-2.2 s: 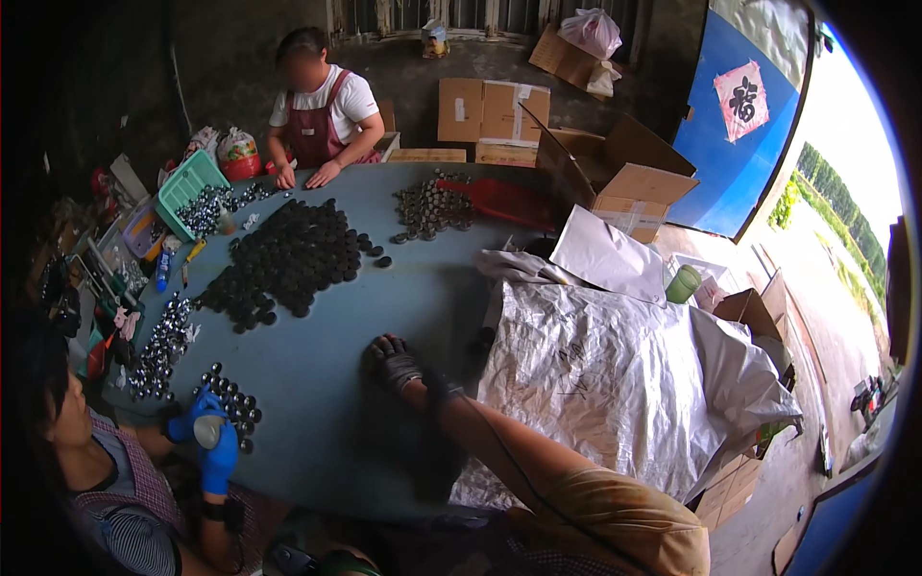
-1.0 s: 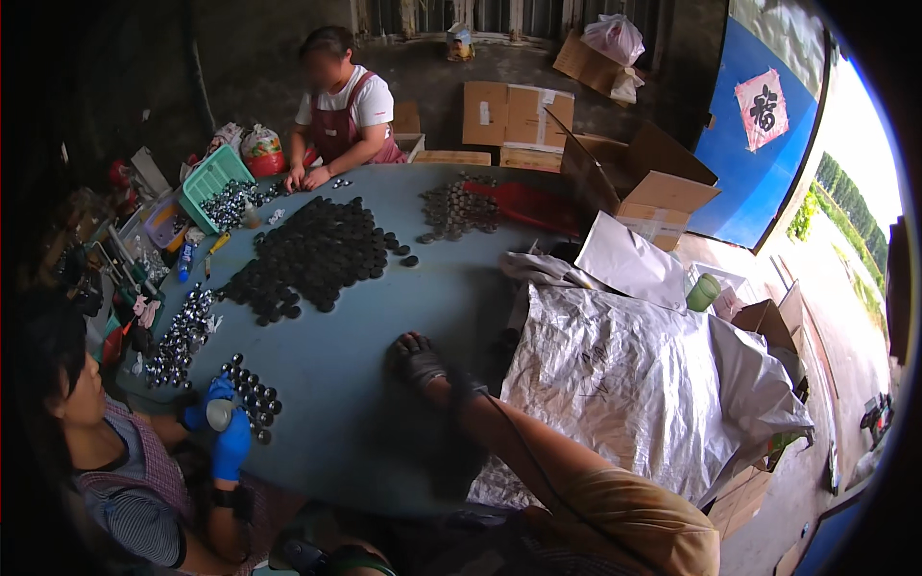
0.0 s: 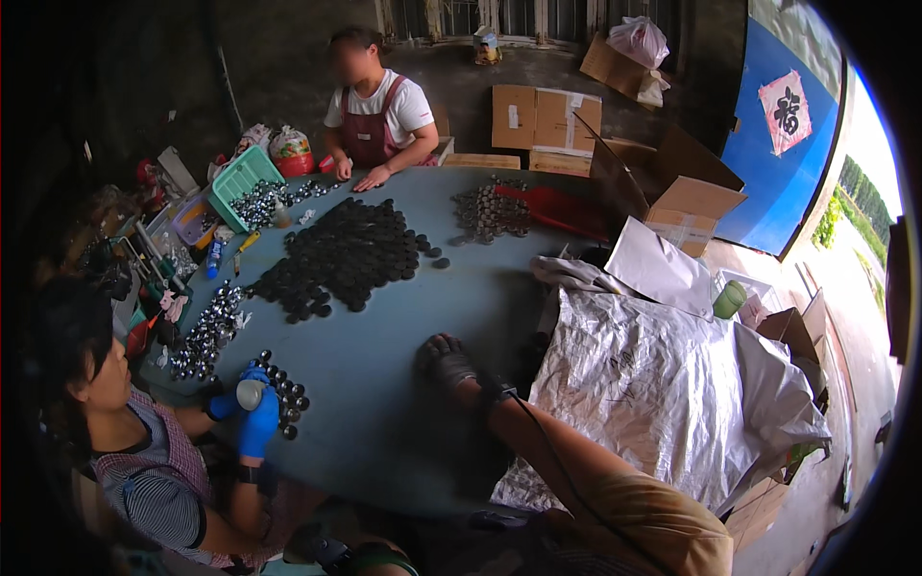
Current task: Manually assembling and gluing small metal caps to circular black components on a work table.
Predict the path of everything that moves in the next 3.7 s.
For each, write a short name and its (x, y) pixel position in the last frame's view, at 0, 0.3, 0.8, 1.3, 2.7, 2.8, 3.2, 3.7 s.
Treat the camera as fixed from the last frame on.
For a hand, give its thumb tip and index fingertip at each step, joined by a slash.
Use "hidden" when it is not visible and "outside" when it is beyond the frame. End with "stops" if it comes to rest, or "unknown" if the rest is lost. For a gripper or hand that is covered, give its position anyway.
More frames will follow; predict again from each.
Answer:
left hand: outside outside outside/(613, 562) outside/(589, 567) (504, 475)/(491, 459) (489, 466)/(474, 453) (451, 466)/(438, 453) outside/(631, 559)

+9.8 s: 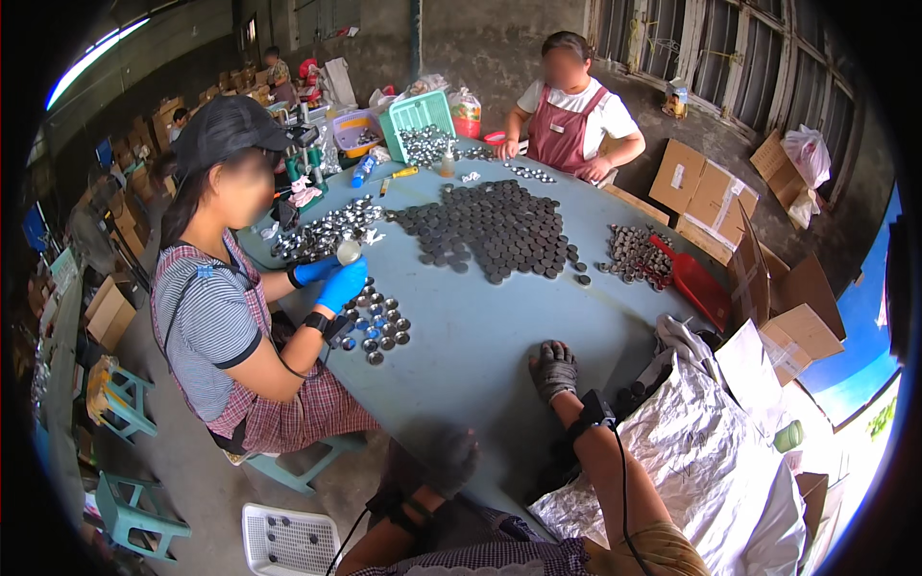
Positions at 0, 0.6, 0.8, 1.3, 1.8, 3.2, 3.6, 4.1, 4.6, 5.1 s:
pile of black round caps: (630, 397) (630, 397) (630, 397) (630, 397) (630, 397) (630, 397) (630, 397) (630, 397) (587, 438) (582, 439)
right hand: (532, 360)/(546, 344) (532, 359)/(545, 344) (532, 359)/(545, 344) (532, 360)/(546, 344) (532, 360)/(546, 345) (532, 360)/(546, 345) (534, 362)/(547, 346) (598, 361)/(607, 348) (624, 400)/(625, 390) (603, 404)/(611, 394)

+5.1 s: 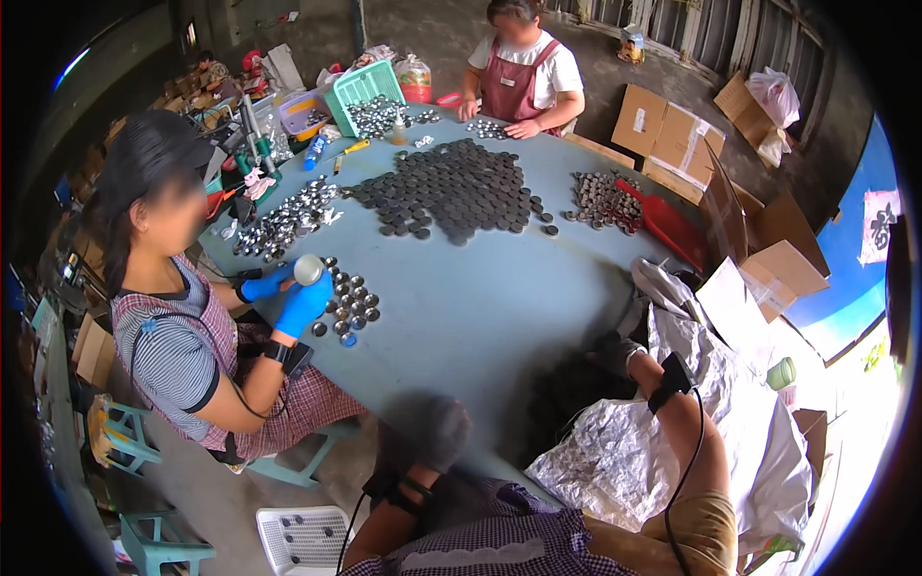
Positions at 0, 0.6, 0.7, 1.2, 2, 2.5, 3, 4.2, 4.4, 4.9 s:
pile of black round caps: (568, 395) (555, 387) (556, 384) (543, 399) (543, 391) (534, 409) (505, 425) (493, 426) (495, 429) (496, 414)
left hand: (466, 415)/(461, 406) (512, 393)/(498, 363) (517, 392)/(504, 361) (522, 386)/(513, 358) (538, 349)/(536, 326) (540, 369)/(539, 343) (485, 384)/(479, 358) (459, 380)/(441, 358) (450, 380)/(431, 357) (442, 374)/(429, 360)
right hand: (584, 356)/(591, 345) (565, 382)/(559, 362) (560, 382)/(549, 356) (521, 390)/(513, 368) (578, 349)/(582, 334) (543, 376)/(525, 364) (488, 385)/(484, 366) (440, 360)/(432, 349) (434, 373)/(422, 355) (466, 333)/(465, 313)

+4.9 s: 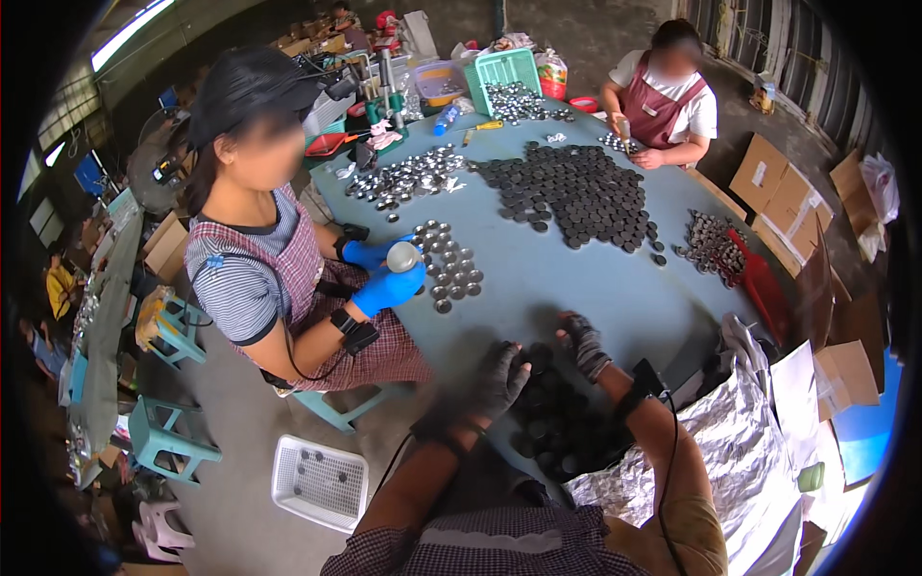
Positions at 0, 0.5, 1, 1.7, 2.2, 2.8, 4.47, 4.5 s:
left hand: (527, 365)/(518, 348) (498, 373)/(497, 364) (513, 386)/(508, 362) (507, 393)/(502, 366) (497, 379)/(491, 354) (485, 359)/(476, 342) (478, 357)/(466, 339) (475, 357)/(463, 340)
right hand: (558, 334)/(563, 315) (577, 330)/(581, 310) (576, 336)/(581, 317) (531, 363)/(523, 344) (508, 365)/(503, 352) (477, 292)/(478, 285) (468, 333)/(468, 327) (463, 330)/(464, 322)

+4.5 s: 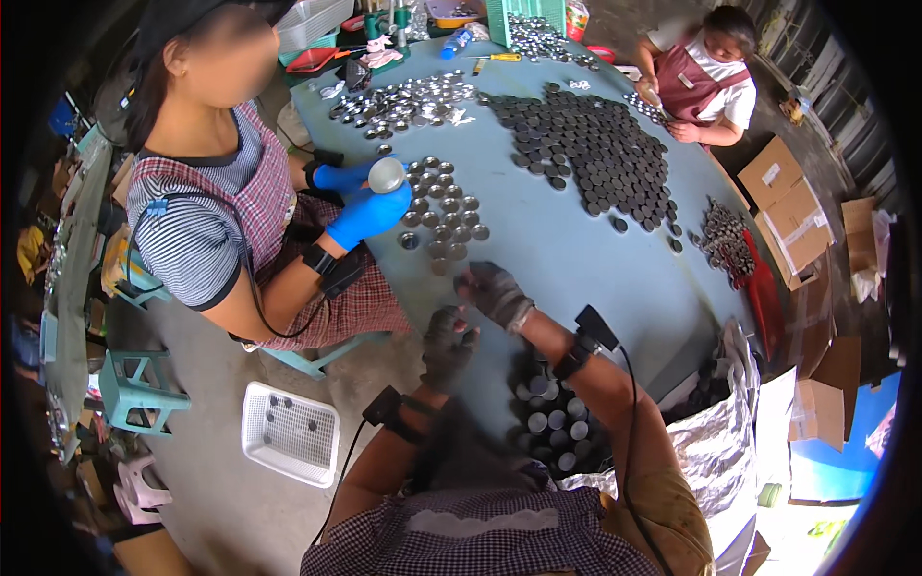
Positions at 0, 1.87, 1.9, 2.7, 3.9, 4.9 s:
black round cap: hidden hidden hidden hidden (559, 336) (561, 317)
left hand: (471, 328)/(460, 307) (509, 334)/(499, 310) (508, 333)/(498, 309) (487, 314)/(475, 291) (551, 354)/(551, 323) (538, 358)/(533, 323)
right hand: (460, 295)/(461, 285) (530, 311)/(520, 305) (530, 308)/(519, 304) (482, 234)/(485, 229) (571, 333)/(553, 331) (554, 329)/(558, 312)

